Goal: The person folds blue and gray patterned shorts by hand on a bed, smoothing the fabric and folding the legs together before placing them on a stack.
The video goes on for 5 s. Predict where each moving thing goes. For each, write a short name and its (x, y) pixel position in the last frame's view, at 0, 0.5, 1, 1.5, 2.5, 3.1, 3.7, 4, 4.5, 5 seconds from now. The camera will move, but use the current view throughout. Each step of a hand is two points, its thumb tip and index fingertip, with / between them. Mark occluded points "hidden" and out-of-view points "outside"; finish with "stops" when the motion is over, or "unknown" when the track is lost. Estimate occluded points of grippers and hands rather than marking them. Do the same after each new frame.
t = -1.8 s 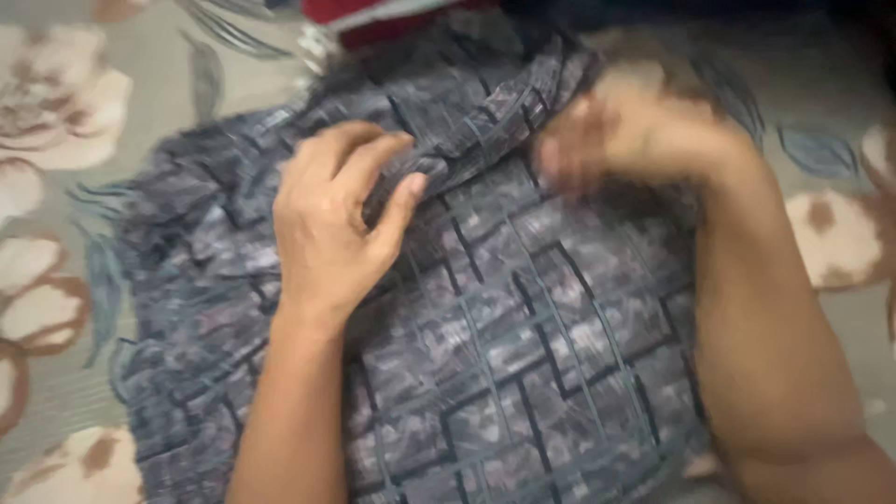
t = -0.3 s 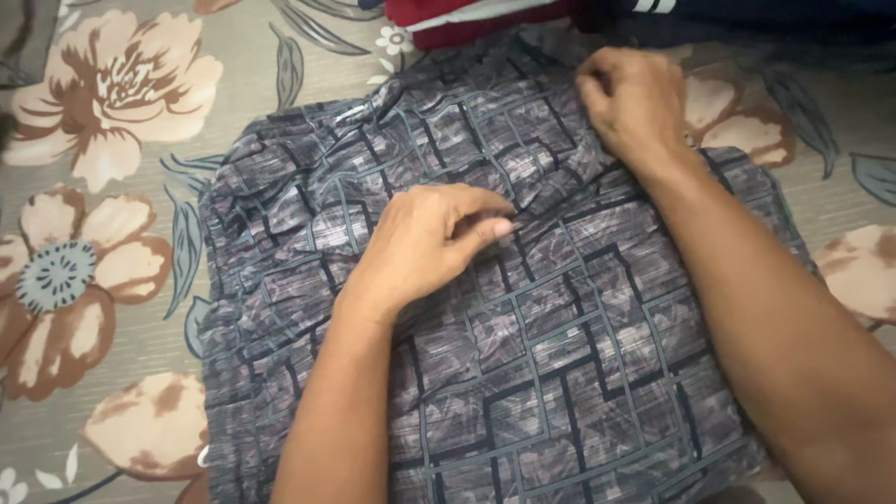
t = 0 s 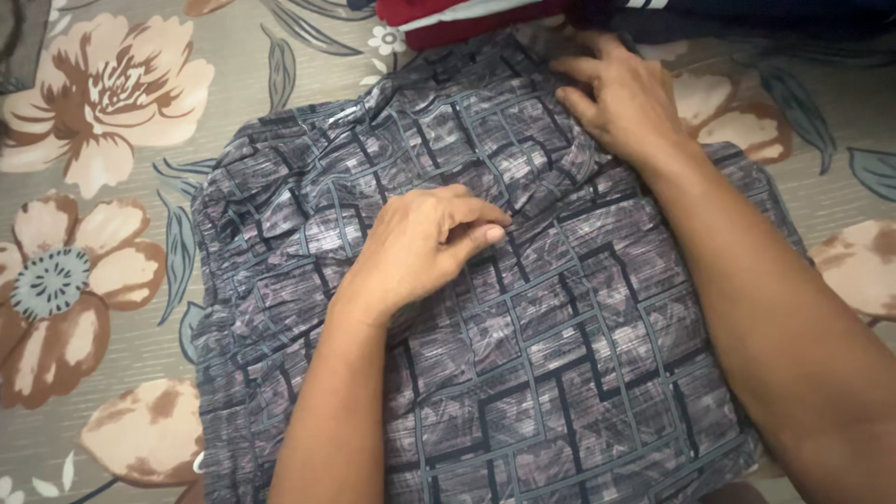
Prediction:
blue and gray patterned shorts: (490, 294) (468, 304) (471, 298) (476, 287) (472, 296) (471, 278) (477, 283) (474, 284) (497, 303) (480, 301)
left hand: (497, 237)/(499, 220) (477, 179)/(467, 104) (467, 183)/(458, 173) (374, 154)/(351, 138) (469, 162)/(472, 160) (319, 134)/(315, 122) (420, 161)/(396, 157) (453, 229)/(434, 208) (477, 263)/(478, 247) (348, 228)/(274, 157)
right hand: (563, 95)/(563, 62) (563, 188)/(552, 162) (549, 191)/(519, 125) (606, 154)/(589, 115) (575, 161)/(584, 42) (662, 51)/(657, 38) (644, 107)/(644, 60) (592, 132)/(588, 67) (752, 193)/(714, 108) (562, 151)/(573, 92)

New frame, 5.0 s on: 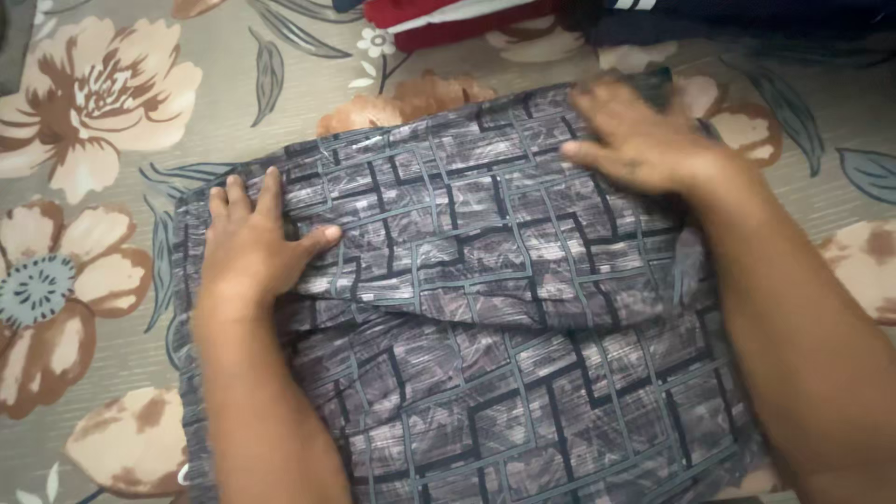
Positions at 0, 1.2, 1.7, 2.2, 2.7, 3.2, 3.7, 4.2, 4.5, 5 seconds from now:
blue and gray patterned shorts: (476, 301) (476, 257) (485, 223) (532, 363) (548, 477) (524, 359) (557, 324) (565, 294) (574, 314) (582, 362)
left hand: (343, 227)/(269, 156) (177, 175)/(168, 142) (121, 120)/(108, 142) outside (263, 495)/(208, 446) (283, 358)/(260, 338) (385, 258)/(358, 219) (423, 319)/(380, 253) (402, 398)/(375, 321) outside/(309, 450)
right hand: (559, 147)/(572, 86) (697, 4)/outside (842, 12)/outside outside/(855, 355) (600, 469)/(571, 366) (678, 168)/(718, 124) (676, 191)/(706, 110) (764, 219)/(796, 150) (791, 359)/(799, 254) (893, 455)/(843, 397)

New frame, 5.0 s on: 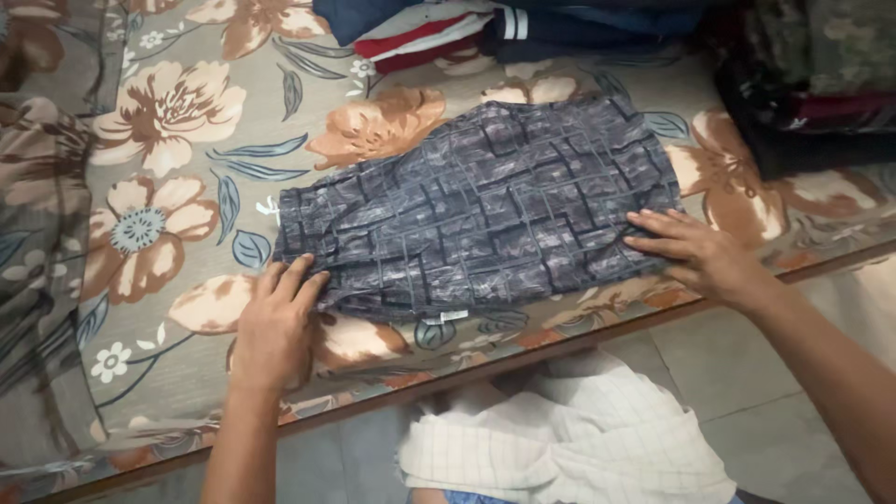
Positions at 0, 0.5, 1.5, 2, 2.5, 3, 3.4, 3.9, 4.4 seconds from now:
blue and gray patterned shorts: (483, 217) (499, 195) (477, 208) (474, 213) (489, 213) (492, 216) (482, 207) (499, 212) (475, 227)
left hand: (308, 314)/(322, 271) (250, 268)/(237, 224) (289, 178)/(266, 169) (342, 173)/(332, 149) (392, 235)/(356, 189) (394, 237)/(360, 191) (398, 231)/(364, 185) (397, 231)/(366, 185) (359, 204)/(344, 176)
right hand: (663, 274)/(628, 237) (705, 219)/(687, 189) (574, 117)/(571, 88) (557, 106)/(554, 71) (607, 153)/(619, 119) (483, 185)/(494, 143) (622, 178)/(637, 134) (441, 238)/(420, 192) (435, 146)/(440, 129)

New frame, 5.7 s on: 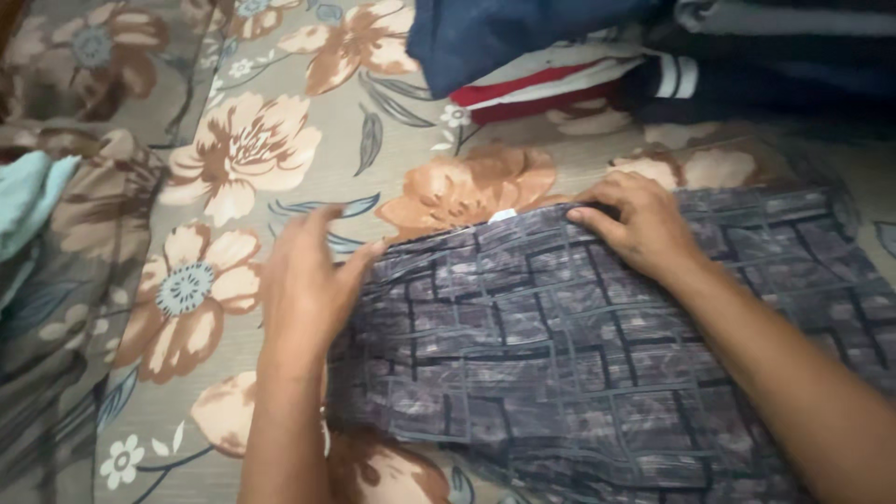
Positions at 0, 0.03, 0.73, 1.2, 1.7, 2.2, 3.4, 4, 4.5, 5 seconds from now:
left hand: (379, 243)/(339, 204) (402, 235)/(371, 198) (551, 232)/(532, 200) (535, 203)/(529, 196) (539, 232)/(544, 214) (494, 218)/(491, 242) (541, 278)/(516, 262) (579, 302)/(579, 282) (582, 332)/(556, 204) (591, 315)/(553, 201)
right hand: (573, 215)/(579, 203) (575, 215)/(579, 203) (588, 209)/(590, 192) (588, 238)/(574, 227) (569, 284)/(533, 273) outside (611, 247)/(594, 249) (598, 308)/(581, 299) (554, 294)/(553, 211) (559, 274)/(577, 197)

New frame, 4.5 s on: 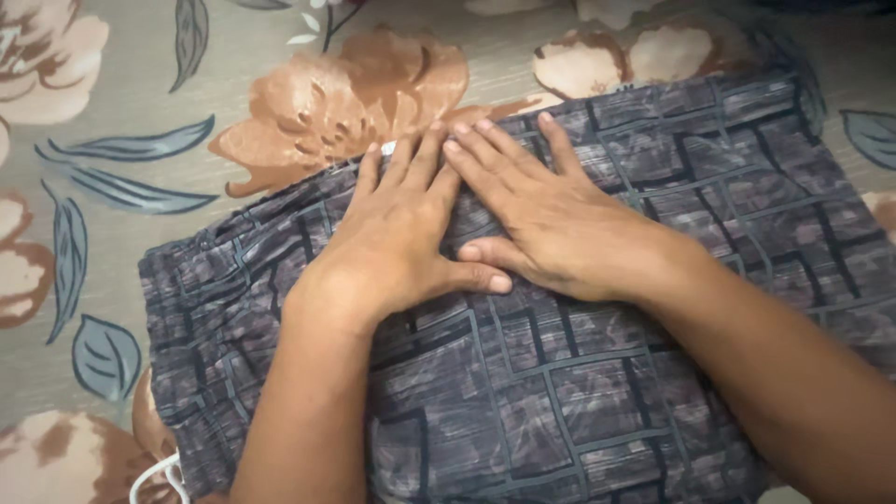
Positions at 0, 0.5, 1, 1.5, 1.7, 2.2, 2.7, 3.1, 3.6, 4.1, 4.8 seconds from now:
left hand: (502, 297)/(455, 132) (511, 273)/(451, 128) (477, 195)/(416, 113) (478, 180)/(440, 99) (479, 188)/(440, 115) (471, 236)/(442, 161) (495, 255)/(438, 160) (499, 283)/(439, 160) (523, 284)/(437, 160) (518, 272)/(439, 160) (517, 321)/(440, 161)
right hand: (462, 255)/(451, 143) (468, 227)/(482, 120) (542, 119)/(584, 47) (464, 213)/(465, 114) (460, 224)/(465, 125) (474, 279)/(473, 174) (473, 284)/(491, 169) (479, 292)/(511, 161) (521, 237)/(545, 147) (603, 199)/(647, 106) (514, 317)/(480, 229)

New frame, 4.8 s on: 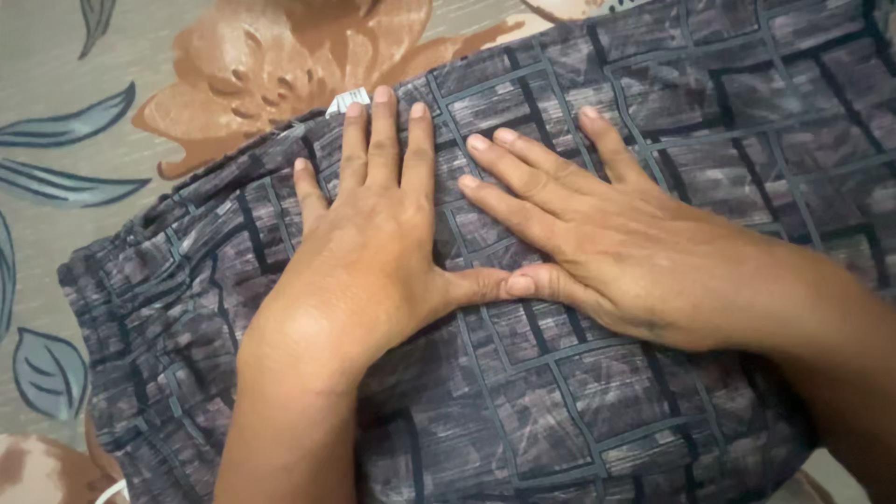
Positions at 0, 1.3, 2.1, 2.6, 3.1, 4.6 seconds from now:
left hand: (520, 295)/(415, 102) outside/(698, 416) (548, 288)/(515, 188) (536, 382)/(500, 152) (516, 393)/(489, 163) (548, 242)/(446, 132)
right hand: (518, 292)/(471, 187) (680, 35)/outside unknown

